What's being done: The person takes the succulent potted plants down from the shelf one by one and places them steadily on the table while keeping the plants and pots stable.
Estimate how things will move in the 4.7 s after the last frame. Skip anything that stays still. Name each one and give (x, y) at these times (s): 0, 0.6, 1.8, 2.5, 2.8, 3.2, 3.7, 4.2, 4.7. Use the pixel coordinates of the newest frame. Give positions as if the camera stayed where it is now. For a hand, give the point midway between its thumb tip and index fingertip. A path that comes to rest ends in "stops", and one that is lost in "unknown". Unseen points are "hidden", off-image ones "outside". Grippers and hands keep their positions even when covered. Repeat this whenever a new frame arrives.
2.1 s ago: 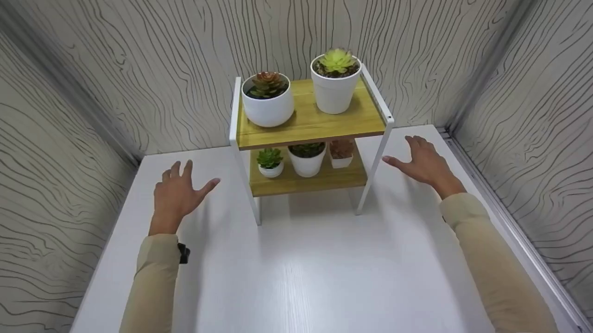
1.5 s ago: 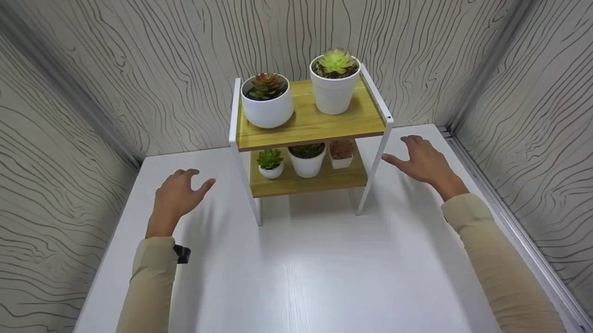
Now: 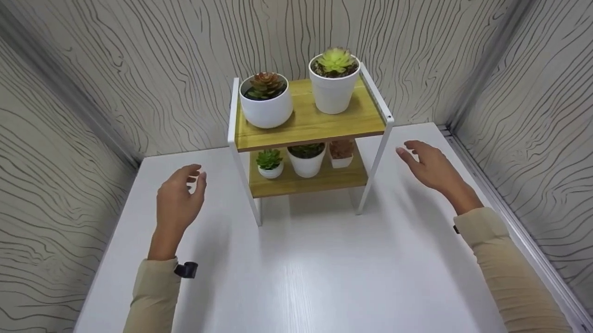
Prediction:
left hand: (210, 179) (217, 181) (222, 173) (238, 157) (253, 151) (258, 136) (259, 123) (262, 119) (262, 111)
right hand: (408, 155) (406, 155) (397, 161) (391, 160) (388, 161) (387, 158) (383, 159) stops

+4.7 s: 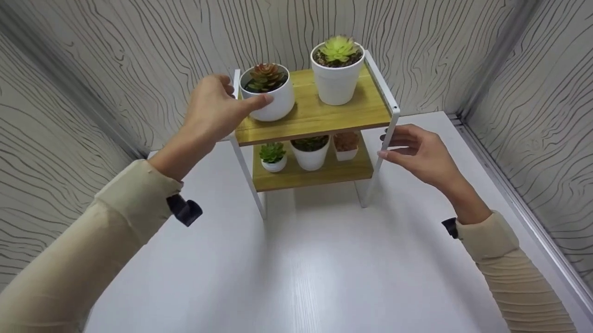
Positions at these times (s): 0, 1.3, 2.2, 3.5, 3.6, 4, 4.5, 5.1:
left hand: (262, 103) (280, 108) (277, 99) (279, 96) (280, 95) (281, 94) (282, 98) (281, 105)

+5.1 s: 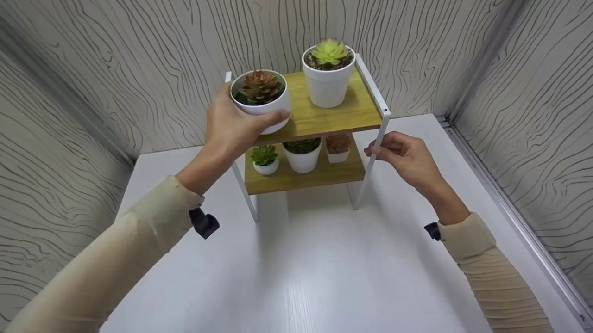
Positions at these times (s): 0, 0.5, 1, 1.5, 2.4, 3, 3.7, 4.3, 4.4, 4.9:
reddish succulent in round white pot: (260, 101) (261, 106) (256, 105) (263, 113) (274, 144) (277, 159) (282, 176) (272, 183) (269, 183) (267, 188)
left hand: (273, 107) (271, 113) (269, 112) (277, 122) (286, 152) (291, 168) (295, 185) (284, 191) (282, 191) (278, 198)

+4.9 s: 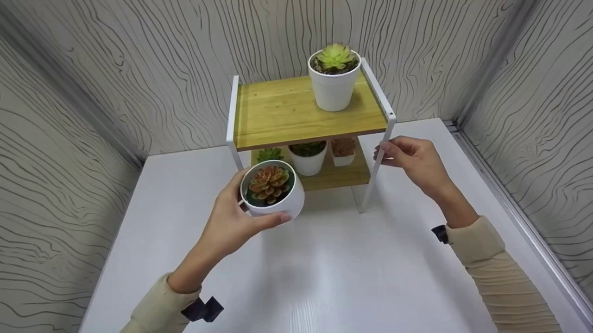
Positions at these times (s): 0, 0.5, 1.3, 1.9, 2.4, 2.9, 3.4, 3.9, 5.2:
reddish succulent in round white pot: (271, 191) (274, 198) (273, 211) (265, 217) (263, 225) (254, 229) (244, 227) (239, 227) (228, 214)
left hand: (283, 200) (285, 206) (283, 217) (276, 224) (273, 231) (264, 235) (255, 233) (248, 233) (236, 222)

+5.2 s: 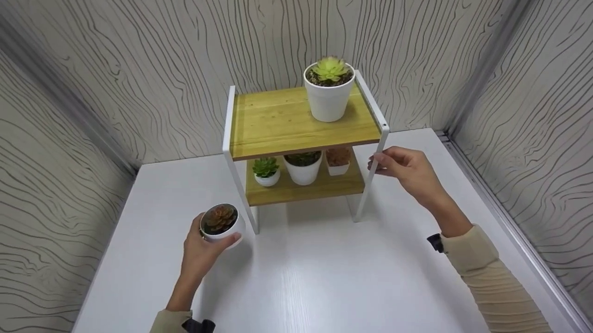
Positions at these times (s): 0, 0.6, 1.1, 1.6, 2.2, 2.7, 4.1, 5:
reddish succulent in round white pot: (222, 224) (220, 220) (215, 220) (216, 214) stops
left hand: (231, 232) (228, 228) (223, 229) (223, 221) (225, 220) (226, 221) stops

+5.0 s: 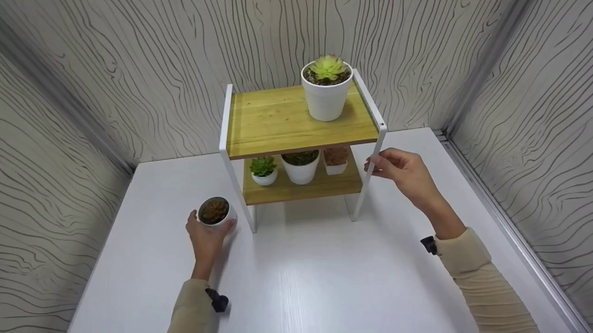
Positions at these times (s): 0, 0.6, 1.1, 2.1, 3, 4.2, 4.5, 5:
left hand: (222, 224) (220, 224) (221, 224) (240, 214) (243, 201) (248, 190) (251, 188) (252, 187)
right hand: (376, 170) (376, 171) (376, 172) (379, 169) (392, 160) (376, 123) (372, 108) (358, 98)

